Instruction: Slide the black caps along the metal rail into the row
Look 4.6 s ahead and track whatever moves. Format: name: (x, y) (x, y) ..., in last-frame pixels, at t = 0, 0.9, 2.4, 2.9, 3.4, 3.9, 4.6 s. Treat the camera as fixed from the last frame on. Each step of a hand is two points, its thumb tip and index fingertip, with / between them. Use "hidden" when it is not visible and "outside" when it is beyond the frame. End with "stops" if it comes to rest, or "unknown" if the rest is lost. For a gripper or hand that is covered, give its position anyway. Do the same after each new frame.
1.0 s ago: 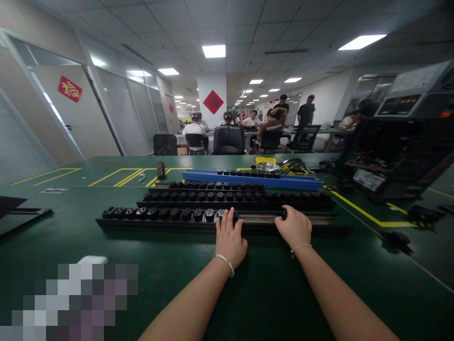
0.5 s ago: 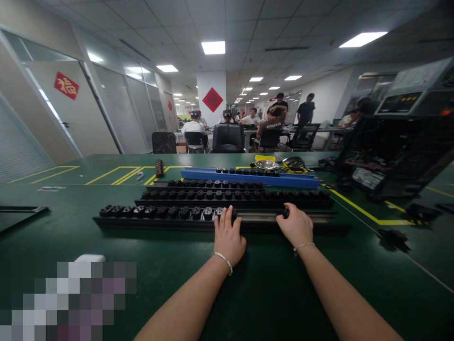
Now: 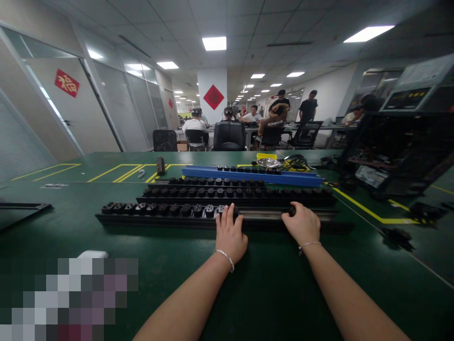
black plastic cap: (292, 210) (295, 210) (302, 211) (304, 211) (308, 211) (309, 211) (312, 211)
right hand: (288, 213)/(291, 204) (290, 213)/(293, 205) (295, 213)/(298, 205) (299, 213)/(301, 204) (301, 213)/(304, 204) (303, 213)/(307, 205) (306, 213)/(310, 204)

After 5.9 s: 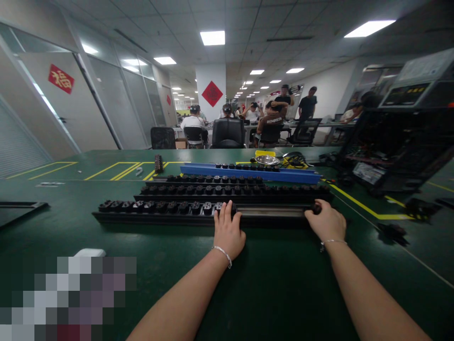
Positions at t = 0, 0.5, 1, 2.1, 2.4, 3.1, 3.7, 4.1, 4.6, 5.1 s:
black plastic cap: (316, 208) (318, 208) (320, 208) (324, 207) (326, 207) (332, 208) (334, 207) (337, 208) (340, 208) (347, 209)
right hand: (309, 210)/(315, 201) (312, 209)/(316, 201) (313, 209)/(318, 202) (317, 207)/(322, 203) (319, 207)/(325, 202) (322, 207)/(331, 203) (324, 208)/(331, 203) (328, 208)/(334, 204) (331, 208)/(336, 203) (336, 209)/(343, 205)

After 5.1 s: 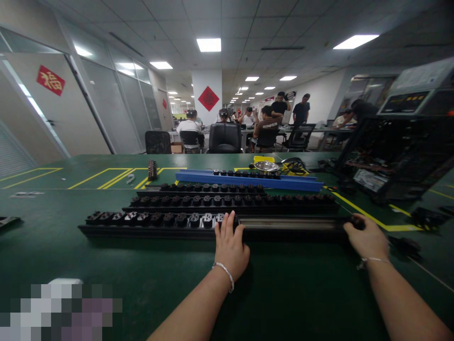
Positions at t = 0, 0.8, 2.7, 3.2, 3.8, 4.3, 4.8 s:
black plastic cap: (358, 224) (363, 224) hidden (380, 230) stops

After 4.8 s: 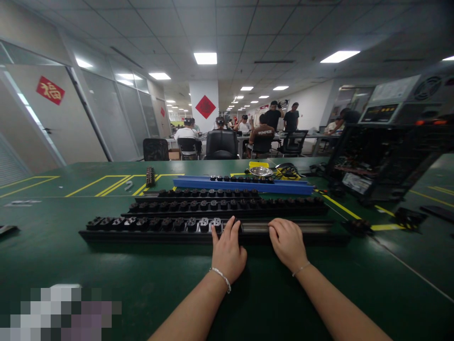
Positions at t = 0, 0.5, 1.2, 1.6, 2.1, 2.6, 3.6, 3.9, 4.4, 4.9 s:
black plastic cap: (236, 225) (240, 225) (243, 225) (245, 226) (248, 225) (251, 225) (256, 226) (258, 226) (260, 226) (264, 225)
left hand: (237, 247)/(240, 223) (238, 246)/(236, 223) (238, 249)/(240, 223) (238, 249)/(242, 225) (240, 251)/(246, 228) stops
right hand: (272, 228)/(267, 226) (244, 230)/(243, 216) (241, 226)/(241, 219) (244, 226)/(244, 218) (246, 226)/(247, 218) (249, 226)/(249, 219) (254, 226)/(254, 219) (255, 226)/(255, 219) (256, 225)/(257, 219) (259, 224)/(261, 219)

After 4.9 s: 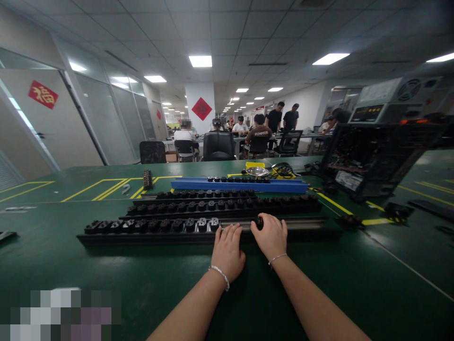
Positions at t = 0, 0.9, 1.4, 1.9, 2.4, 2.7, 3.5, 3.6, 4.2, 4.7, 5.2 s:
black plastic cap: (260, 223) (263, 221) (265, 221) (268, 221) (271, 221) (272, 221) (274, 221) (274, 221) (278, 220) (281, 220) (283, 220)
right hand: (256, 222)/(258, 218) (260, 223)/(263, 214) (262, 223)/(263, 214) (265, 222)/(267, 213) (268, 223)/(270, 214) (269, 223)/(270, 214) (272, 223)/(274, 214) (272, 223)/(273, 214) (276, 223)/(277, 214) (279, 223)/(280, 213) (280, 222)/(282, 213)

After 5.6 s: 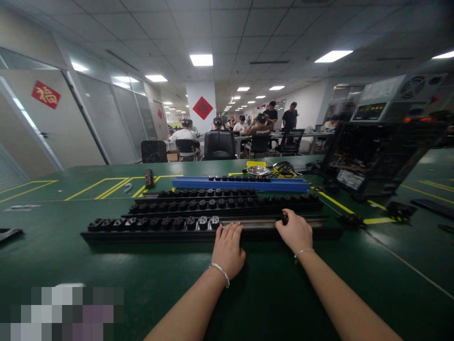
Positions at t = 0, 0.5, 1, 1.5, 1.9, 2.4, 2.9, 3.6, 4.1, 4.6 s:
black plastic cap: (284, 218) (287, 218) (291, 218) (295, 218) (296, 218) (297, 218) (299, 219) (302, 219) (305, 219) (306, 218)
right hand: (282, 221)/(283, 211) (284, 221)/(286, 210) (288, 220)/(289, 211) (291, 220)/(293, 211) (292, 220)/(294, 211) (293, 220)/(295, 211) (295, 221)/(297, 212) (298, 220)/(300, 212) stops

